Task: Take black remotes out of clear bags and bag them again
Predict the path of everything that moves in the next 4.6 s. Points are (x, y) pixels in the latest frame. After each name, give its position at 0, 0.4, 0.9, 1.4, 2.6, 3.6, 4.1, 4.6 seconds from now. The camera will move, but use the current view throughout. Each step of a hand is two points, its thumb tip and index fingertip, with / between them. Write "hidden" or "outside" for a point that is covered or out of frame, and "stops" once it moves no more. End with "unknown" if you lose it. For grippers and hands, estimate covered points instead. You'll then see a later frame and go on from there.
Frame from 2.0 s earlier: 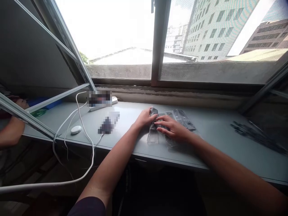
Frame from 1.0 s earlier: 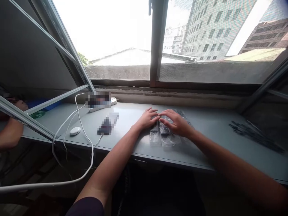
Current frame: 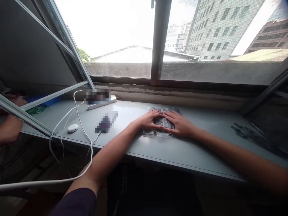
black remote: hidden hidden (182, 116) (182, 116) (164, 126) (165, 127) (164, 126) (170, 130)
clear plastic bag: hidden hidden (185, 124) (185, 122) (166, 129) (165, 125) (158, 116) (161, 117)
left hand: (162, 129)/(165, 116) (162, 128)/(164, 117) (161, 117)/(159, 114) (160, 116)/(159, 114) (158, 109)/(161, 109) (159, 110)/(156, 106) (153, 104)/(148, 100) (157, 109)/(153, 101)
right hand: (163, 130)/(160, 115) (164, 128)/(160, 116) (176, 115)/(177, 111) (181, 118)/(182, 113) (158, 120)/(159, 124) stops

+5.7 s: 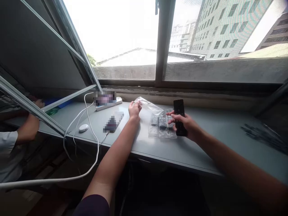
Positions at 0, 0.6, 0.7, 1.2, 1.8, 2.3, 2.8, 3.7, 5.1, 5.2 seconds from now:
black remote: (180, 118) (173, 127) (173, 127) (172, 128) (173, 127) (175, 123) (185, 116) (175, 123) stops
clear plastic bag: (149, 107) (154, 111) (154, 111) (154, 113) (153, 112) (156, 109) (163, 110) (161, 112) (140, 121) (141, 121)
left hand: (139, 101)/(133, 100) (150, 102)/(150, 100) (150, 102)/(151, 101) (152, 102)/(152, 103) (151, 102)/(147, 97) (156, 108)/(156, 103) (161, 111)/(161, 101) (159, 113)/(162, 103) (141, 111)/(139, 103) (144, 112)/(144, 106)
right hand: (170, 116)/(171, 115) (163, 124)/(159, 125) (162, 125)/(158, 126) (163, 126)/(157, 128) (164, 125)/(158, 126) (166, 118)/(162, 120) (180, 105)/(175, 110) (166, 119)/(163, 121) (177, 109)/(164, 117) (177, 110)/(165, 115)

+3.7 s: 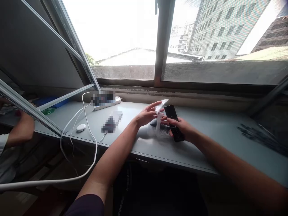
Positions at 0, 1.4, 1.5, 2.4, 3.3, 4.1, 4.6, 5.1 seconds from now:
black remote: (174, 123) (175, 123) (176, 122) (174, 118) (172, 119) (173, 116) stops
clear plastic bag: (160, 112) (139, 120) (140, 120) (138, 114) (136, 114) (134, 118) stops
left hand: (158, 113)/(161, 103) (140, 111)/(138, 103) (143, 111)/(142, 106) (156, 112)/(158, 110) (142, 116)/(146, 108) (154, 111)/(159, 105) (158, 111)/(162, 109) (159, 111)/(162, 110)
right hand: (165, 119)/(162, 121) (175, 109)/(163, 117) (175, 110)/(164, 115) (174, 112)/(169, 112) (175, 110)/(167, 111) stops

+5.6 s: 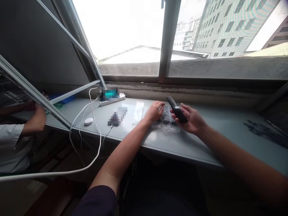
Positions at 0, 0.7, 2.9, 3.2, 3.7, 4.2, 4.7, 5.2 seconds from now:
black remote: (176, 110) (179, 111) (174, 102) (180, 110) (177, 110) (175, 111) (177, 110) (177, 115)
left hand: (163, 107)/(166, 106) (163, 107)/(166, 106) (180, 117)/(188, 127) (166, 103)/(171, 106) (160, 106)/(164, 108) stops

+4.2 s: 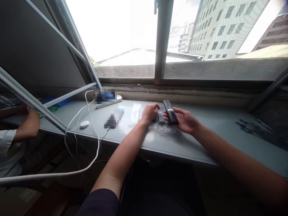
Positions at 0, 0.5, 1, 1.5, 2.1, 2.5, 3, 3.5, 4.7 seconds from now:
black remote: (171, 112) (172, 111) (172, 116) (171, 114) (173, 113) (172, 111) (178, 108) (193, 106) (190, 119)
black remote in clear bag: (153, 123) (153, 123) (153, 123) (153, 123) (153, 123) (153, 123) (153, 123) (153, 119) (153, 117)
left hand: (155, 108)/(160, 110) (156, 107)/(160, 109) (156, 108)/(160, 110) (156, 108)/(160, 110) (156, 108)/(160, 110) (156, 108)/(160, 110) (155, 108)/(160, 110) (157, 109)/(155, 106) (157, 109)/(152, 102)
right hand: (173, 109)/(167, 109) (172, 107)/(167, 107) (173, 108)/(167, 108) (172, 109)/(167, 108) (171, 109)/(168, 108) (174, 107)/(170, 107) (174, 107)/(176, 106) (187, 100)/(191, 97) (180, 112)/(185, 107)

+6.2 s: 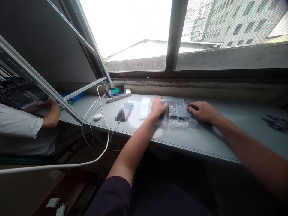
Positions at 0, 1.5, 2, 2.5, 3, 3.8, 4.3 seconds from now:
black remote: (197, 113) (198, 106) stops
black remote in clear bag: (163, 112) (190, 114) (190, 114) (189, 113) (191, 115) (189, 112) (191, 115)
left hand: (167, 103)/(163, 99) (179, 99)/(177, 100) (178, 98)/(178, 101) (175, 98)/(173, 95) (179, 101)/(177, 96) (180, 100)/(174, 95) (181, 102)/(176, 96)
right hand: (188, 108)/(186, 107) (182, 107)/(181, 109) (181, 107)/(182, 109) (181, 107)/(182, 111) (181, 107)/(181, 109) (183, 107)/(183, 110) (184, 106)/(181, 107)

